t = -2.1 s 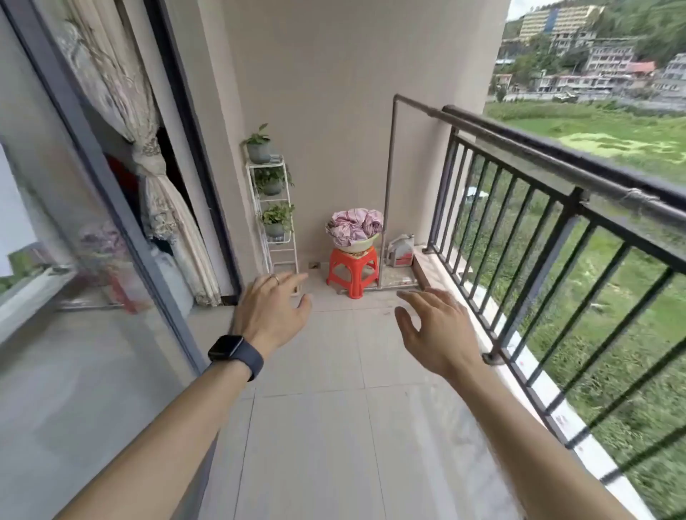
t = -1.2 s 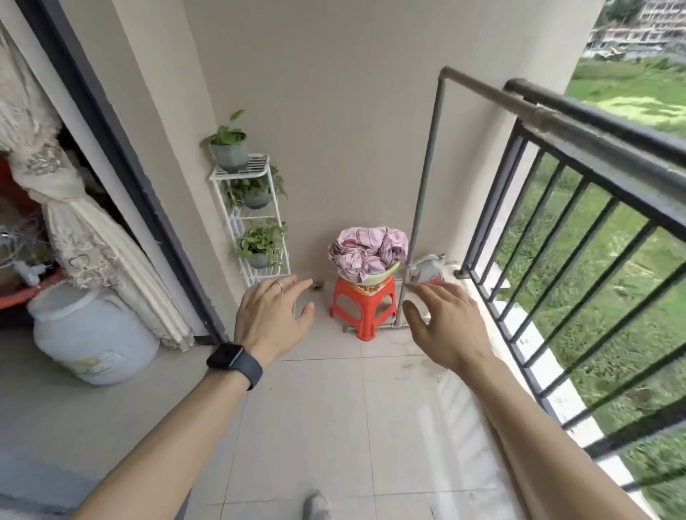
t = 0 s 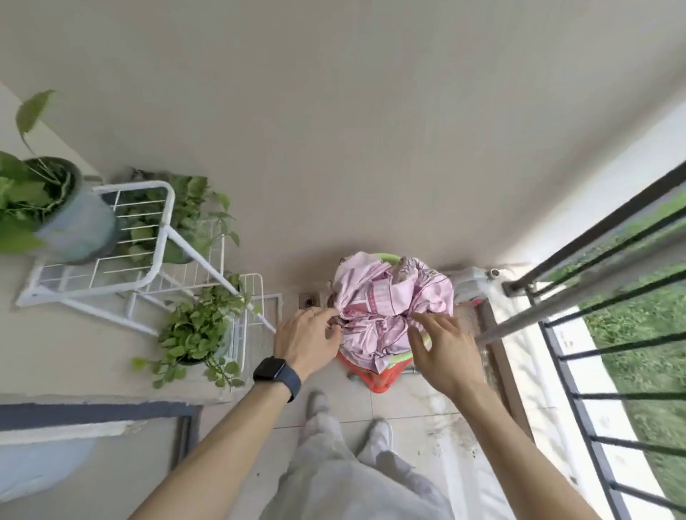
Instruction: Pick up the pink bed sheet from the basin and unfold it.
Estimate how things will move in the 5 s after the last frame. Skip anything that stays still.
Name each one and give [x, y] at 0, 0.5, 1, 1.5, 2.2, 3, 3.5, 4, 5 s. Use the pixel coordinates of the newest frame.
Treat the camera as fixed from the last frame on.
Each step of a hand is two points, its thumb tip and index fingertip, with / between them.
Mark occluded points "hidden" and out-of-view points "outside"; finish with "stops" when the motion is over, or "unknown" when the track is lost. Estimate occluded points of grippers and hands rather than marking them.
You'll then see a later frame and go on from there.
pink patterned bed sheet: [386, 306] [386, 306] [385, 298] [380, 290] [386, 256] [411, 276] [421, 203] [430, 229] [441, 240]
left hand: [337, 324]/[339, 308] [350, 296]/[353, 293] [350, 300]/[352, 285] [343, 274]/[349, 266] [394, 121]/[404, 117] [441, 241]/[426, 149] outside outside [470, 68]/[452, 31]
right hand: [414, 330]/[412, 320] [387, 307]/[388, 304] [370, 301]/[384, 281] [389, 296]/[393, 299] [468, 178]/[477, 175] [501, 152]/[478, 148] [442, 157]/[564, 110] [631, 105]/[654, 43] [678, 22]/outside

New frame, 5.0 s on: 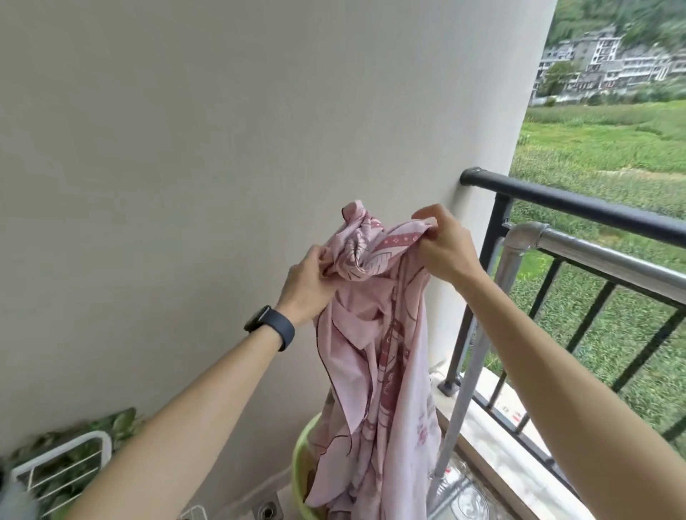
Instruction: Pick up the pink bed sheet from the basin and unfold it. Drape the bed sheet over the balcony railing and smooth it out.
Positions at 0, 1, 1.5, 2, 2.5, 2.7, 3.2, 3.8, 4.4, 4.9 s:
pink patterned bed sheet: [377, 370] [356, 304] [365, 277] [362, 262] [360, 280] [366, 280] [449, 196] outside outside [618, 480]
left hand: [349, 272]/[332, 259] [353, 140]/[345, 150] [298, 79]/[294, 99] [333, 154]/[320, 160] [336, 104]/[326, 114] [337, 105]/[328, 111] outside unknown
right hand: [423, 238]/[411, 220] [378, 111]/[378, 93] [389, 201]/[396, 195] [464, 82]/[467, 80] [347, 204]/[370, 169] [391, 180]/[403, 189] outside unknown

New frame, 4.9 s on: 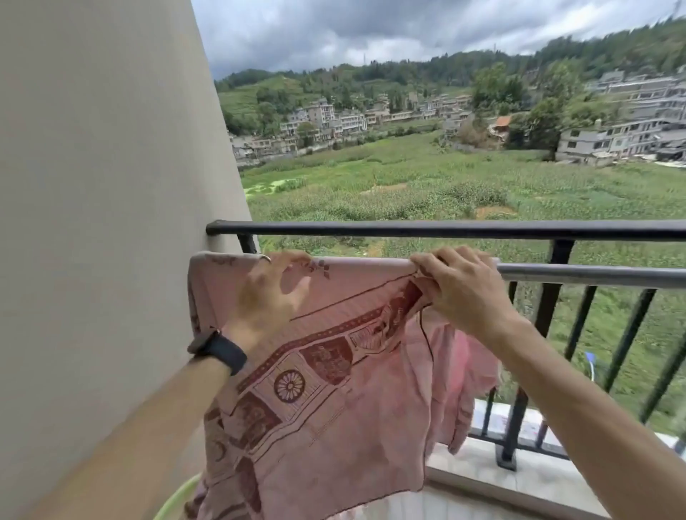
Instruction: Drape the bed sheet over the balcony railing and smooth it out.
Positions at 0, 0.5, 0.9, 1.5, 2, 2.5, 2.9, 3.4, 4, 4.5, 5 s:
pink patterned bed sheet: [332, 381] [342, 377] [351, 307] [390, 378] [422, 349] [418, 387] [418, 387] [319, 354] [252, 307] [318, 427] [398, 412]
left hand: [310, 282]/[309, 258] [242, 245]/[244, 239] [285, 105]/[294, 113] [356, 279]/[352, 251] [405, 166]/[403, 167] [436, 319]/[447, 291] [222, 278]/[206, 263] [208, 299]/[218, 294] [102, 129]/[116, 131] [144, 269]/[161, 264] [255, 283]/[247, 245]
right hand: [415, 283]/[413, 260] [378, 282]/[381, 254] [482, 202]/[480, 194] [621, 304]/[649, 293] outside [655, 351]/outside [356, 293]/[375, 246] [191, 246]/[214, 246] [219, 137]/[226, 141] [300, 271]/[298, 266] [484, 296]/[477, 331]

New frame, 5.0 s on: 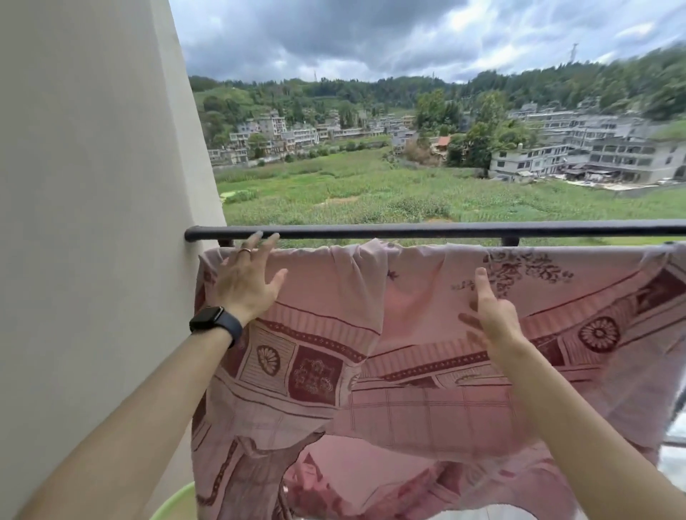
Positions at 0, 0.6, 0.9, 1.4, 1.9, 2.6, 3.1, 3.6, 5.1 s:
pink patterned bed sheet: [413, 370] [420, 355] [465, 346] [404, 364] [404, 364] [328, 320] [399, 412] [426, 392] [608, 368]
left hand: [285, 270]/[275, 238] [288, 236]/[288, 235] [327, 189]/[327, 188] [328, 356]/[335, 335] [228, 266]/[210, 241] [174, 184]/[178, 184] [224, 343]/[227, 332] [286, 486]/[276, 483] [632, 266]/[596, 242]
right hand: [476, 270]/[469, 300] [545, 240]/[526, 248] outside [601, 323]/[618, 315] [344, 248]/[353, 229] [388, 171]/[388, 182] [390, 298]/[389, 307] [422, 456]/[430, 469] outside

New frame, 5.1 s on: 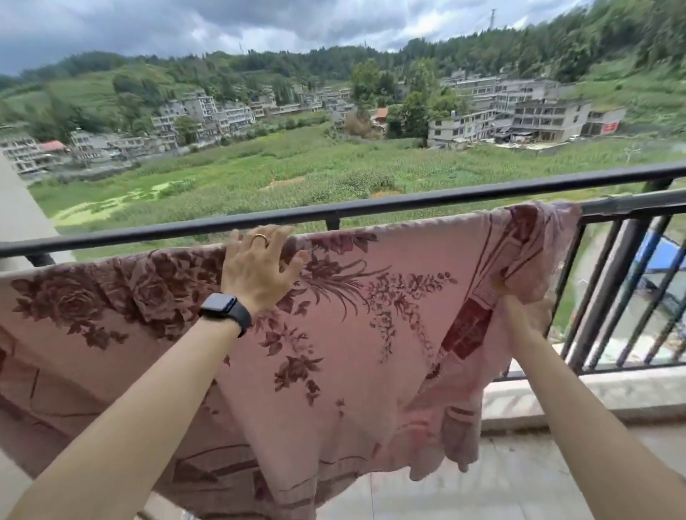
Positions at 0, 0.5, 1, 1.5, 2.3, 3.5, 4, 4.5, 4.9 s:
pink patterned bed sheet: [300, 354] [336, 349] [340, 350] [338, 302] [240, 357] [191, 370] [170, 371] [209, 377] [275, 356]
left hand: [302, 254]/[287, 231] [333, 240]/[322, 231] [353, 224]/[341, 212] [233, 140]/[226, 156] [286, 253]/[289, 234] [156, 248]/[145, 244] [125, 247]/[133, 245] [137, 308]/[137, 303] [181, 287]/[177, 254]
right hand: [486, 278]/[541, 296] [577, 273]/[603, 275] [567, 274]/[564, 272] [486, 143]/[490, 148] [397, 174]/[404, 181] [305, 222]/[335, 206] [383, 276]/[387, 284] [405, 346]/[445, 334] [265, 272]/[286, 234]

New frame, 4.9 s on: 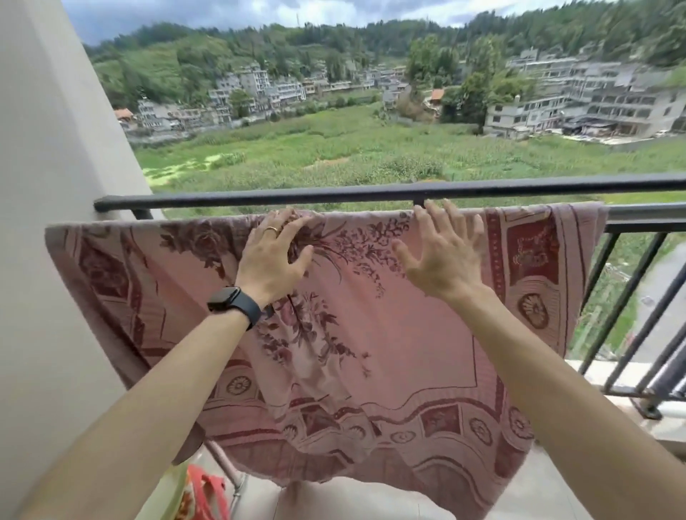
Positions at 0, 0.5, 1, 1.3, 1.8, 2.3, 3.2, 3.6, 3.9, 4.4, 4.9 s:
pink patterned bed sheet: [338, 338] [338, 338] [133, 306] [151, 333] [198, 334] [210, 324] [271, 341] [263, 345] [245, 343] [169, 301] [145, 294]
left hand: [310, 249]/[307, 217] [82, 277]/[43, 273] outside outside [11, 257]/outside [23, 290]/[26, 288] [241, 304]/[237, 296] [183, 284]/[167, 290] [133, 289]/[121, 272] [31, 251]/[38, 254] [65, 210]/[78, 230]
right hand: [396, 242]/[416, 207] [160, 240]/[182, 206] [183, 205]/[197, 201] [209, 226]/[221, 223] [180, 246]/[194, 212] [259, 254]/[266, 215] [341, 297]/[345, 303] [315, 300]/[337, 296] [263, 287]/[293, 262] [135, 217]/[161, 219] [151, 192]/[181, 194]

